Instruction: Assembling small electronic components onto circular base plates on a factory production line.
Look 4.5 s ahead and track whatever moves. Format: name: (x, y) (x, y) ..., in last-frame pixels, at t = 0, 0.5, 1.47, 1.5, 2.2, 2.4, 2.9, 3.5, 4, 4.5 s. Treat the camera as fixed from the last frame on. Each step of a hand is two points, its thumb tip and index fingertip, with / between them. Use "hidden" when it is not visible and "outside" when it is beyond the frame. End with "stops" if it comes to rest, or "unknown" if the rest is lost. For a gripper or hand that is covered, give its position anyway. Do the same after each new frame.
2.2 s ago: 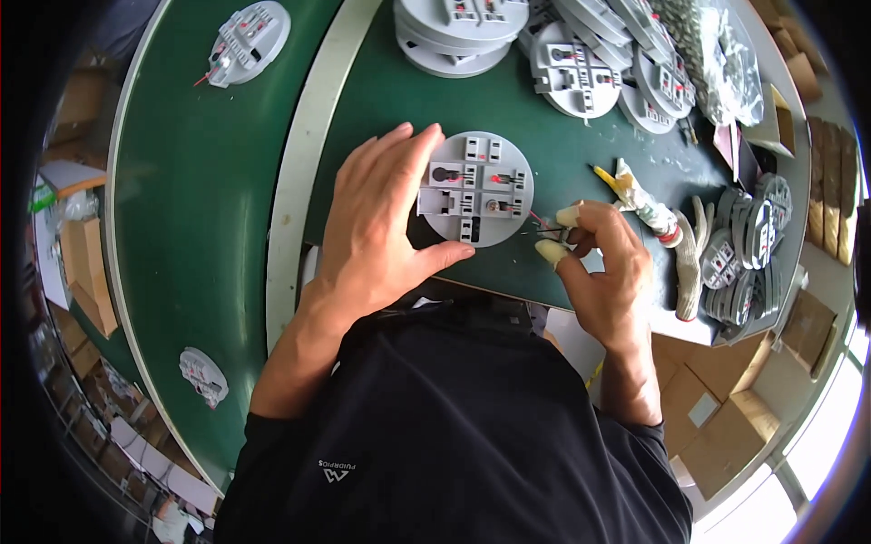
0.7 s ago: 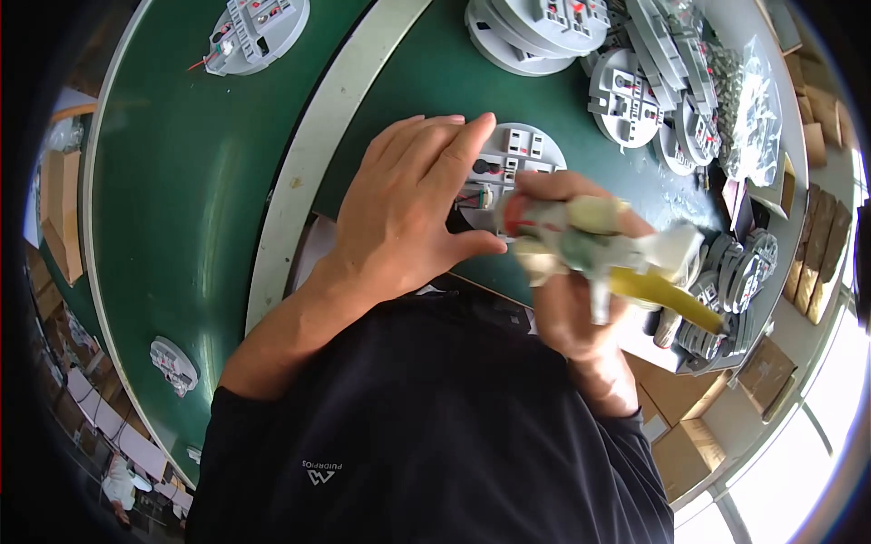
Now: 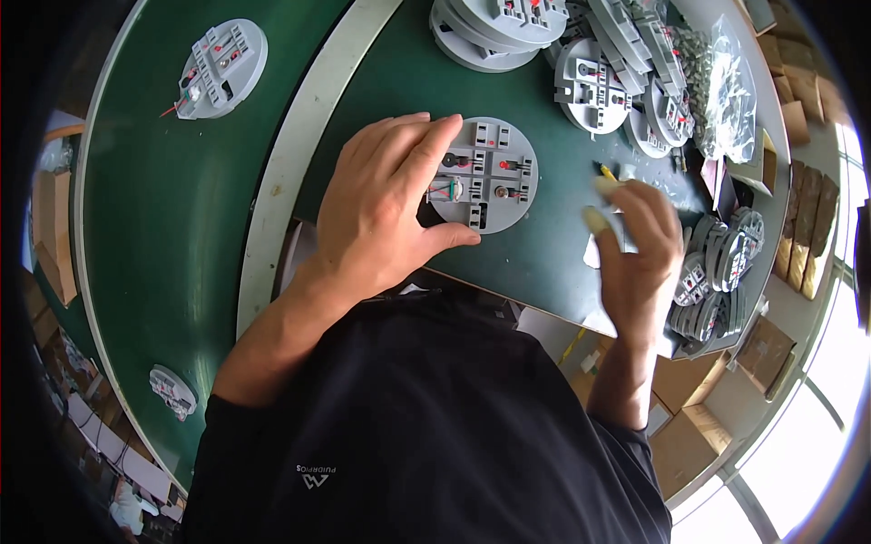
round grey base plate: (480, 175) (478, 177) (515, 165) (511, 159) (495, 171) (503, 150) (495, 184) (513, 140) (495, 135) (494, 115)
left hand: (456, 231)/(458, 116) (457, 237)/(462, 122) (527, 194)/(511, 189) (523, 183)/(505, 180) (497, 180)/(491, 174) (507, 180)/(499, 176) (489, 195)/(480, 184) (471, 115)/(463, 111) (469, 109)/(462, 118) (469, 85)/(463, 99)
right hand: (592, 217)/(601, 189) (521, 213)/(512, 196) (484, 215)/(538, 126) (474, 202)/(527, 113) (462, 204)/(519, 98) (463, 204)/(522, 95) (467, 216)/(522, 103) (722, 110)/(724, 93) (705, 96)/(696, 83) (726, 93)/(728, 84)

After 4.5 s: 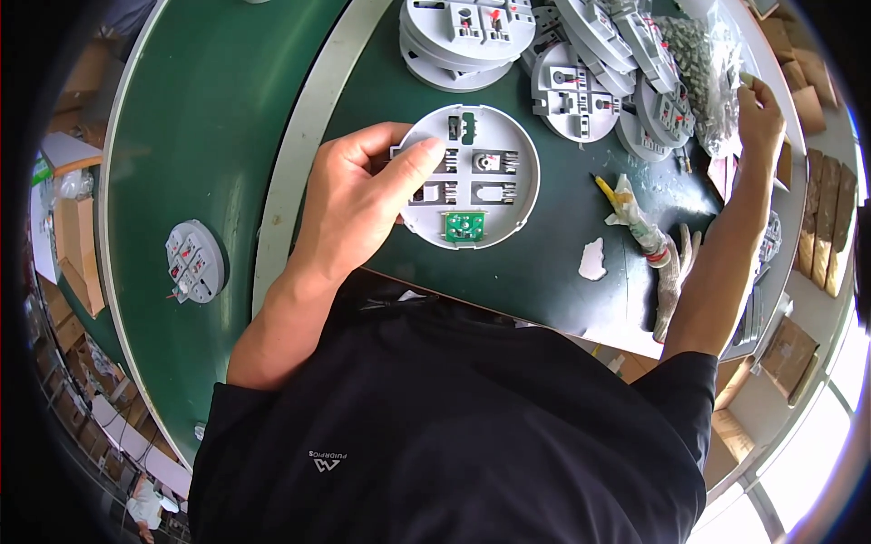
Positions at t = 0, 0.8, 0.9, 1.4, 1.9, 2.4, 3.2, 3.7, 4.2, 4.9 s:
round grey base plate: (468, 177) (469, 168) (467, 165) (246, 51) (249, 69) (260, 11) (228, 46) stops
round grey base plate: outside outside outside outside outside outside (458, 151) (494, 166) (493, 163) (510, 165)
left hand: (440, 143)/(441, 150) (434, 135)/(443, 140) (435, 134)/(443, 139) (266, 99)/(239, 74) (278, 81)/(241, 52) (278, 4)/outside (370, 115)/(374, 100) (474, 202)/(470, 115) (473, 220)/(481, 120) (491, 222)/(491, 121)
right hand: (741, 87)/(743, 76) (584, 187)/(576, 177) (567, 171)/(560, 161) (568, 184)/(566, 168) (567, 177)/(566, 165) (553, 174)/(554, 157) (537, 164)/(541, 144) (553, 176)/(564, 163) (511, 203)/(521, 189) outside

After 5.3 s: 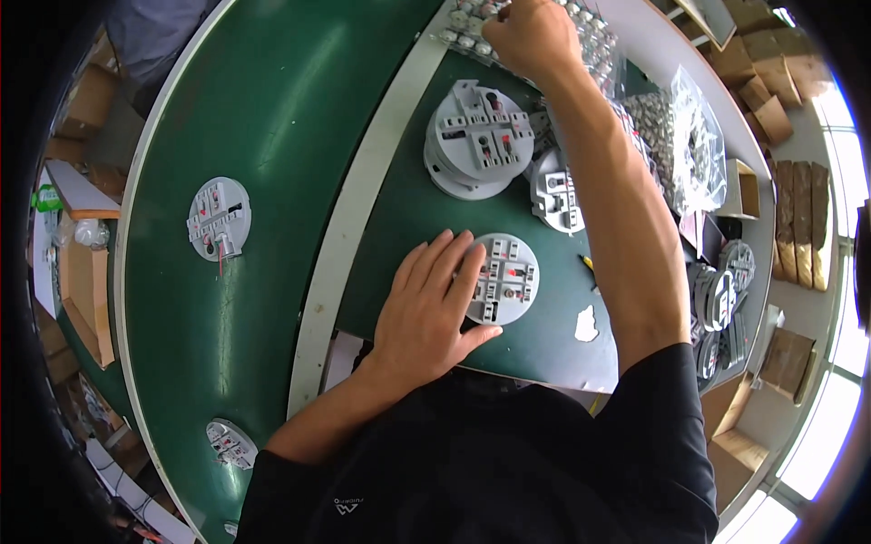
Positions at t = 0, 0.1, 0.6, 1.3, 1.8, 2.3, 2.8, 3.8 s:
round grey base plate: (494, 279) (494, 275) (496, 265) (517, 251) (509, 239) (519, 228) (521, 221) (517, 206)
glue tube with yellow nozzle: (591, 268) (591, 268) (591, 268) (591, 268) (591, 268) (591, 268) (591, 268) (630, 219)
small motor with wires: hidden hidden (498, 79) (551, 185) (578, 257) (587, 244) (560, 235) (497, 214)
left hand: (487, 329)/(479, 248) (486, 325)/(480, 242) (490, 312)/(480, 231) (507, 304)/(504, 220) (499, 293)/(492, 188) (498, 284)/(497, 175) (504, 275)/(500, 163) (503, 262)/(502, 156)
right hand: (497, 20)/outside (515, 25)/outside (571, 152)/(563, 122) (515, 59)/(505, 42) (577, 268)/(580, 228) (591, 266)/(595, 237) (518, 250)/(504, 226) (596, 238)/(609, 199)

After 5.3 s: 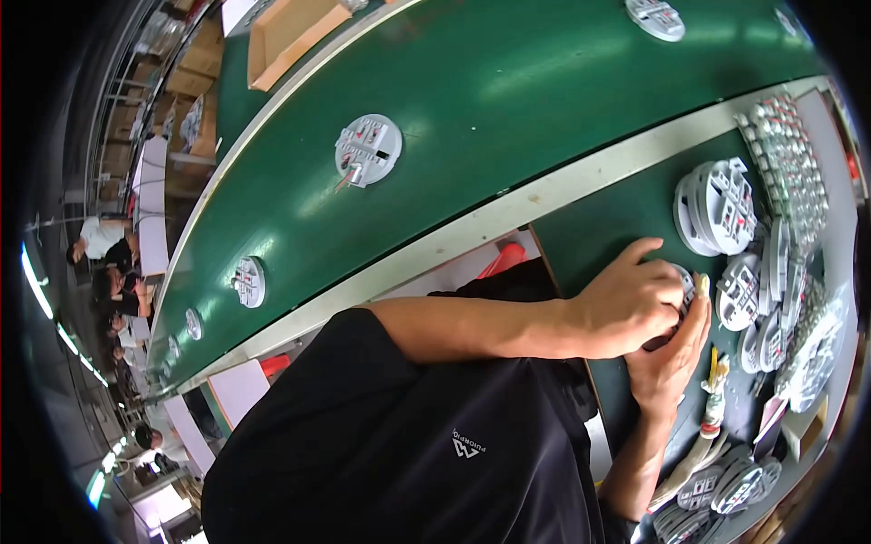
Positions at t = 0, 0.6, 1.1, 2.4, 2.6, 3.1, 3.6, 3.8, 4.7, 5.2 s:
round grey base plate: (674, 296) (669, 300) (660, 298) (669, 294) (666, 301) (665, 314) (670, 311) (674, 309) (687, 324) (674, 288)
left hand: (662, 327)/(662, 321) (654, 324)/(658, 321) (651, 323)/(658, 314) (647, 310)/(669, 300) (643, 312)/(669, 307) (632, 330)/(673, 307) (652, 329)/(675, 314) (661, 327)/(670, 320) (641, 325)/(690, 299) (686, 245)/(651, 254)
right hand: (624, 322)/(700, 281) (626, 318)/(698, 280) (624, 323)/(688, 278) (628, 313)/(702, 269) (631, 321)/(699, 279) (661, 345)/(669, 337) (646, 355)/(713, 316) (631, 332)/(709, 290) (642, 366)/(733, 287) (710, 324)/(689, 280)

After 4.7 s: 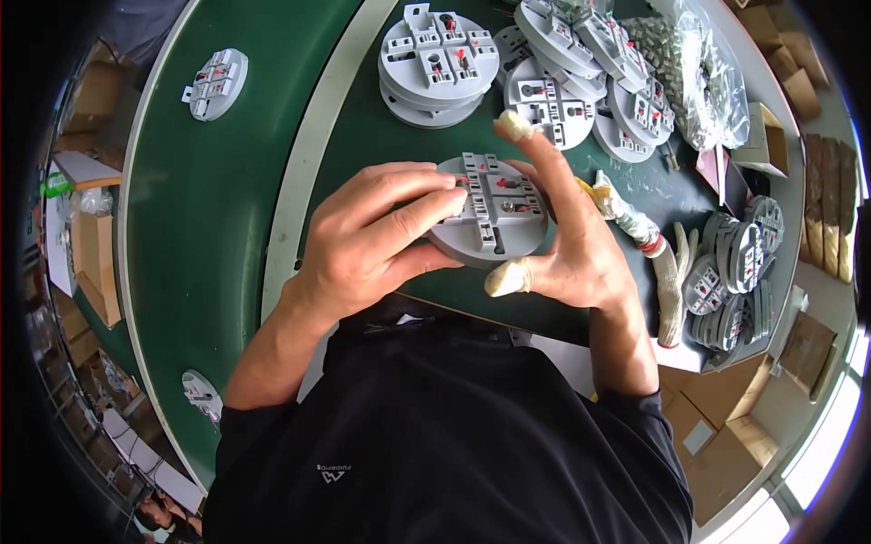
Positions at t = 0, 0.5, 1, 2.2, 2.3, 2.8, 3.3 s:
round grey base plate: (486, 208) (451, 188) (451, 188) (259, 26) (277, 12) stops
round grey base plate: (218, 84) (218, 84) (218, 84) (218, 84) (218, 84) (224, 134) (440, 152)
left hand: (454, 252)/(456, 188) (410, 146)/(405, 184) (412, 142)/(396, 196) (272, 48)/(249, 32) (270, 61)/(245, 44) (188, 143)/(190, 136) (375, 144)/(388, 126)
right hand: (477, 292)/(512, 121) (517, 180)/(478, 159) (518, 171)/(478, 136) (509, 174)/(481, 149) (511, 175)/(489, 147) (505, 187)/(485, 163) (690, 95)/(684, 88)

